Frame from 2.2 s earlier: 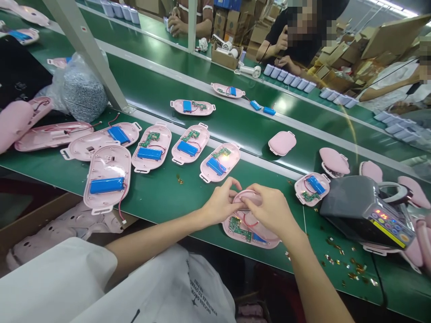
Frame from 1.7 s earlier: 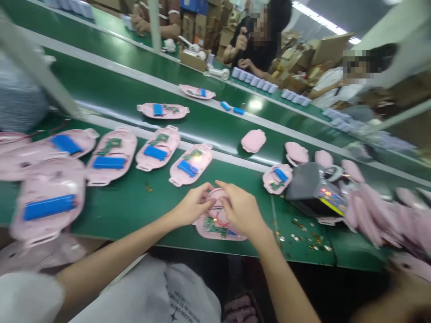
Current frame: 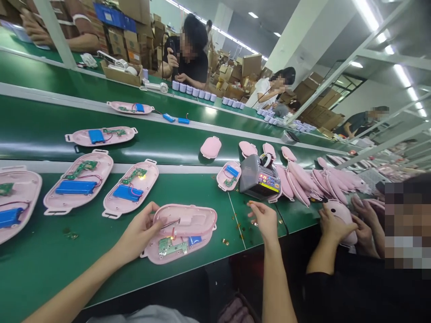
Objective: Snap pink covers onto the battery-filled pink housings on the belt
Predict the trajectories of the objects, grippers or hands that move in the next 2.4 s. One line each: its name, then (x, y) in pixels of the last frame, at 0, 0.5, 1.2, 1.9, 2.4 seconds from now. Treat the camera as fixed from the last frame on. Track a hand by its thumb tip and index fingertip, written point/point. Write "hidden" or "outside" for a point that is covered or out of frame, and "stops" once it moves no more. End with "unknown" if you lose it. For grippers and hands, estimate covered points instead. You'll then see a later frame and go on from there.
pink oval cover: (186, 218) (186, 218) (183, 219) (161, 220) (172, 224)
left hand: (171, 218)/(159, 220) (171, 217)/(160, 220) (170, 219)/(160, 220) (165, 223)/(161, 220) (163, 223)/(168, 226)
right hand: (252, 204)/(251, 207) (246, 213)/(245, 214) (261, 202)/(263, 206) (172, 213)/(177, 217) (201, 208)/(204, 205)

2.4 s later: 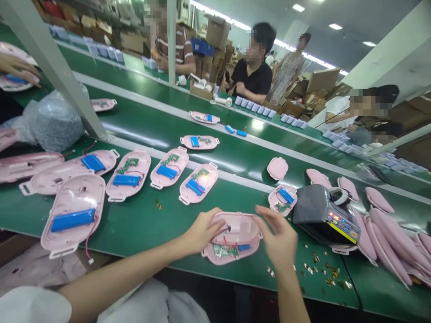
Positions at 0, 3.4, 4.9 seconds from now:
pink oval cover: (236, 226) (285, 170) (285, 170)
pink housing with battery and circuit board: (200, 142) (242, 231) (228, 252)
pink oval cover: hidden outside (240, 220)
left hand: (226, 222)/(226, 226) (238, 218)/(234, 214) (223, 220)/(212, 207)
right hand: (263, 222)/(263, 220) outside (246, 227)/(258, 220)

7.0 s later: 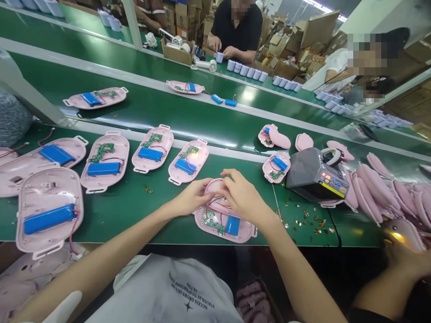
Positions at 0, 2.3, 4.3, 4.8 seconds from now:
pink housing with battery and circuit board: (226, 224) (248, 132) (253, 135) (253, 135)
pink oval cover: (219, 193) (243, 125) (253, 129) (253, 129)
left hand: (217, 194)/(222, 186) (258, 141)/(253, 126) unknown
right hand: (222, 189)/(222, 192) (336, 246)/(313, 248) unknown

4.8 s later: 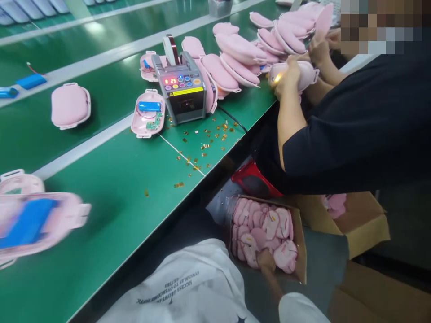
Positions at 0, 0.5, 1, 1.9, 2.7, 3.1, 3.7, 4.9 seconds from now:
pink housing with battery and circuit board: hidden (89, 228) (82, 250) stops
pink oval cover: hidden (233, 230) (68, 212) (25, 249) (34, 226) (42, 224) (11, 251) (13, 270)

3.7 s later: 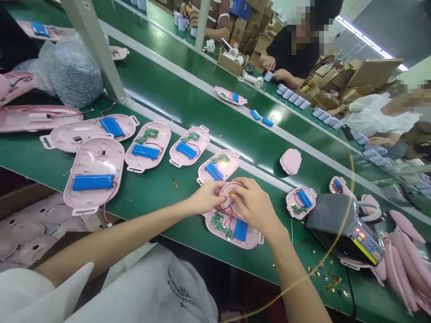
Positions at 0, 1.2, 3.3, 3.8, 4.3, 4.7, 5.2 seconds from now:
pink oval cover: (233, 197) (245, 221) (272, 136) stops
pink housing with battery and circuit board: (218, 168) (218, 168) (238, 213) (228, 221) (234, 206) stops
pink oval cover: hidden hidden hidden (270, 236) (268, 255) (277, 257) (277, 239)
left hand: (228, 202)/(236, 195) (230, 209)/(229, 210) (229, 207)/(231, 200) (212, 239)/(214, 245) (218, 213)/(222, 207) (219, 202)/(218, 207) (221, 212)/(218, 211)
right hand: (235, 194)/(233, 198) (245, 208)/(244, 211) unknown

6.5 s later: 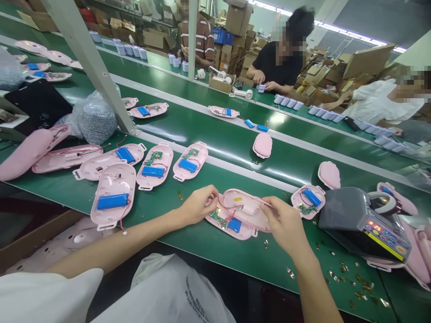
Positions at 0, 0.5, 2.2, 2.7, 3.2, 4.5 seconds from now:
pink oval cover: (247, 209) (239, 202) hidden (238, 197) (224, 194) (225, 198)
left hand: (216, 198)/(217, 200) (223, 193)/(222, 186) unknown
right hand: (263, 205)/(258, 206) (251, 196)/(249, 199) unknown

